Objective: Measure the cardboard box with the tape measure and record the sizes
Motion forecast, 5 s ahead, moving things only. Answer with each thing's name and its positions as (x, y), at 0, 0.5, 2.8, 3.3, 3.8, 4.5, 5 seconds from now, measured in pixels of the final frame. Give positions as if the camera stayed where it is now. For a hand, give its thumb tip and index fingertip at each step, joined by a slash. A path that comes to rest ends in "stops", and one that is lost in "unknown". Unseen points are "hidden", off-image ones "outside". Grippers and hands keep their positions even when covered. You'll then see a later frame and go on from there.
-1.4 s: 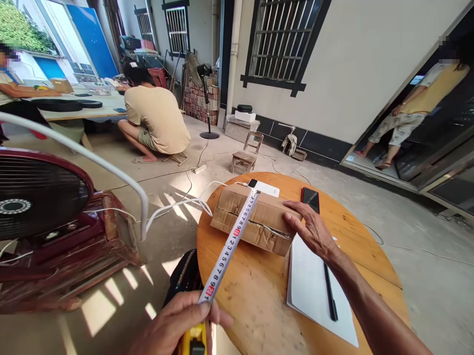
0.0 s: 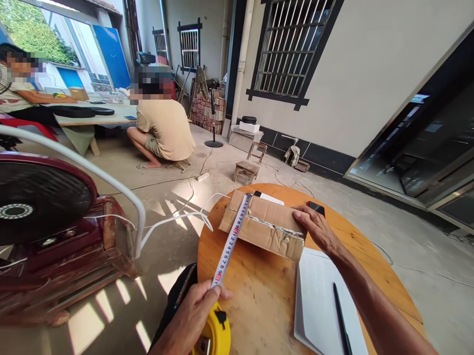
brown cardboard box: (264, 227) (263, 227) (259, 246) (257, 251) (256, 251) (256, 253) (270, 242)
yellow tape measure: (213, 333) (210, 330) hidden hidden hidden (167, 265) (195, 274)
right hand: (296, 211)/(288, 214) (296, 212)/(289, 215) (299, 254)/(291, 222) (298, 264)/(289, 233) (295, 260)/(287, 229) (294, 261)/(286, 231) (298, 279)/(313, 248)

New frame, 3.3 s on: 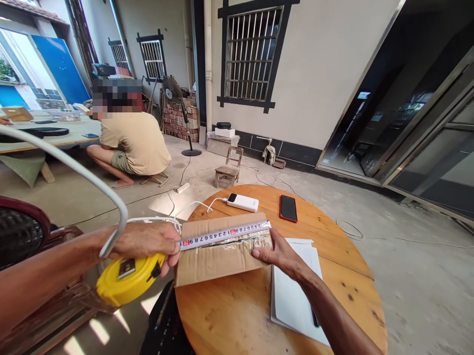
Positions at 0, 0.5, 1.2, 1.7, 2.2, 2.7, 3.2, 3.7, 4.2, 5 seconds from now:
brown cardboard box: (224, 248) (223, 248) (223, 251) (238, 238) (233, 233) stops
yellow tape measure: hidden hidden (129, 280) (163, 283) (159, 304) outside (270, 352) (262, 323) (259, 320) (258, 321)
black pen: (315, 317) (315, 317) (315, 317) (315, 317) (315, 317) (315, 317) (315, 317) (325, 281) (328, 279) (351, 282)
right hand: (257, 251)/(253, 226) (255, 249)/(251, 224) (254, 250)/(251, 226) (265, 265)/(276, 235) (281, 266)/(288, 244) (314, 298)/(312, 286) (298, 313)/(291, 301) (329, 299)/(325, 293) (338, 300)/(330, 290) (361, 302)/(355, 291)

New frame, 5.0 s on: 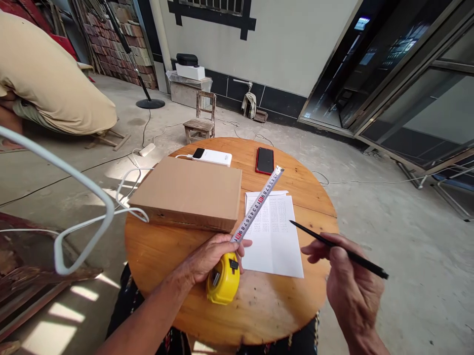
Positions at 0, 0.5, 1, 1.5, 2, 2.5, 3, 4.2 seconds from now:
black pen: (338, 248) (292, 238) (279, 235) (277, 234) (274, 234) (273, 234) (276, 235) (279, 234)
right hand: (332, 249)/(327, 238) (277, 231)/(275, 232) (264, 231)/(263, 235) (262, 233)/(260, 236) (261, 233)/(258, 236) (260, 233)/(258, 236) (262, 233)/(259, 237) (265, 232)/(263, 236)

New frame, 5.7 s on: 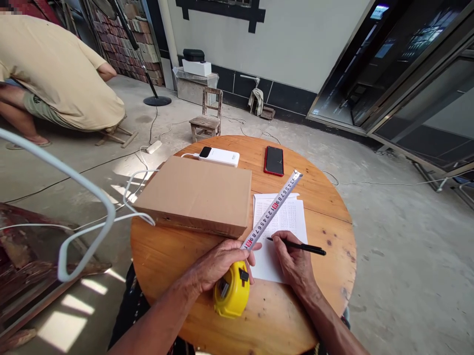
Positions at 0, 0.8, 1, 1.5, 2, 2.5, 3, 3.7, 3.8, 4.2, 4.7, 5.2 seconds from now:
black pen: (297, 246) (296, 245) (295, 245) (296, 246) (300, 246) (300, 245) (305, 246) (299, 245) (299, 244) (299, 244) (306, 245) (283, 237)
right hand: (275, 237)/(273, 242) (274, 237)/(271, 242) (274, 237)/(271, 242) (274, 239)/(271, 243) (277, 237)/(274, 242) (276, 237)/(274, 242) (279, 236)/(277, 241) (277, 237)/(275, 241) (277, 236)/(275, 241) (277, 237)/(275, 243) (284, 232)/(281, 229) (295, 233)/(277, 219)

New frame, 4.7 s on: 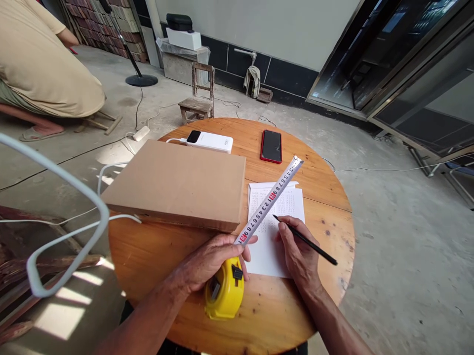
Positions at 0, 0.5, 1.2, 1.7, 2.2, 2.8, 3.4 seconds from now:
brown cardboard box: (178, 184) (178, 184) (178, 184) (178, 184) (178, 184) (178, 184) (180, 213)
yellow tape measure: (224, 289) (223, 293) (223, 294) (222, 295) outside (61, 320) outside
black pen: (305, 240) (280, 231) (277, 241) stops
left hand: (246, 247)/(251, 260) (247, 251)/(249, 263) (244, 253)/(244, 262) (242, 256)/(246, 265) (176, 299)/(189, 321) (73, 256)/(96, 261) outside
right hand: (282, 226)/(278, 222) (293, 226)/(274, 210) (317, 253)/(310, 240) (318, 258)/(314, 244) (322, 267)/(316, 251) (235, 241)/(254, 209) (244, 231)/(252, 203)

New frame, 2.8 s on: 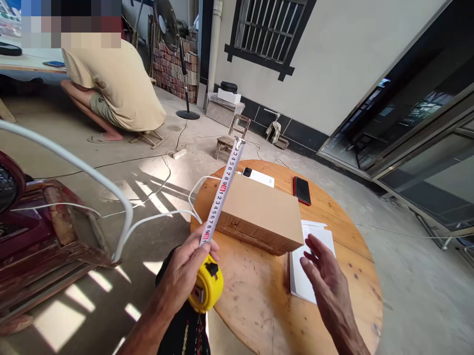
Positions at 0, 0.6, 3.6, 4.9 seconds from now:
brown cardboard box: (259, 214) (273, 229) (259, 257) (260, 257)
yellow tape measure: (206, 284) (195, 303) (169, 334) (140, 350)
left hand: (212, 242)/(217, 250) (211, 240)/(221, 250) (232, 263)/(224, 285) (207, 267)/(201, 269)
right hand: (305, 257)/(311, 238) (325, 248)/(319, 232) (304, 248)/(310, 209) (310, 242)/(311, 212)

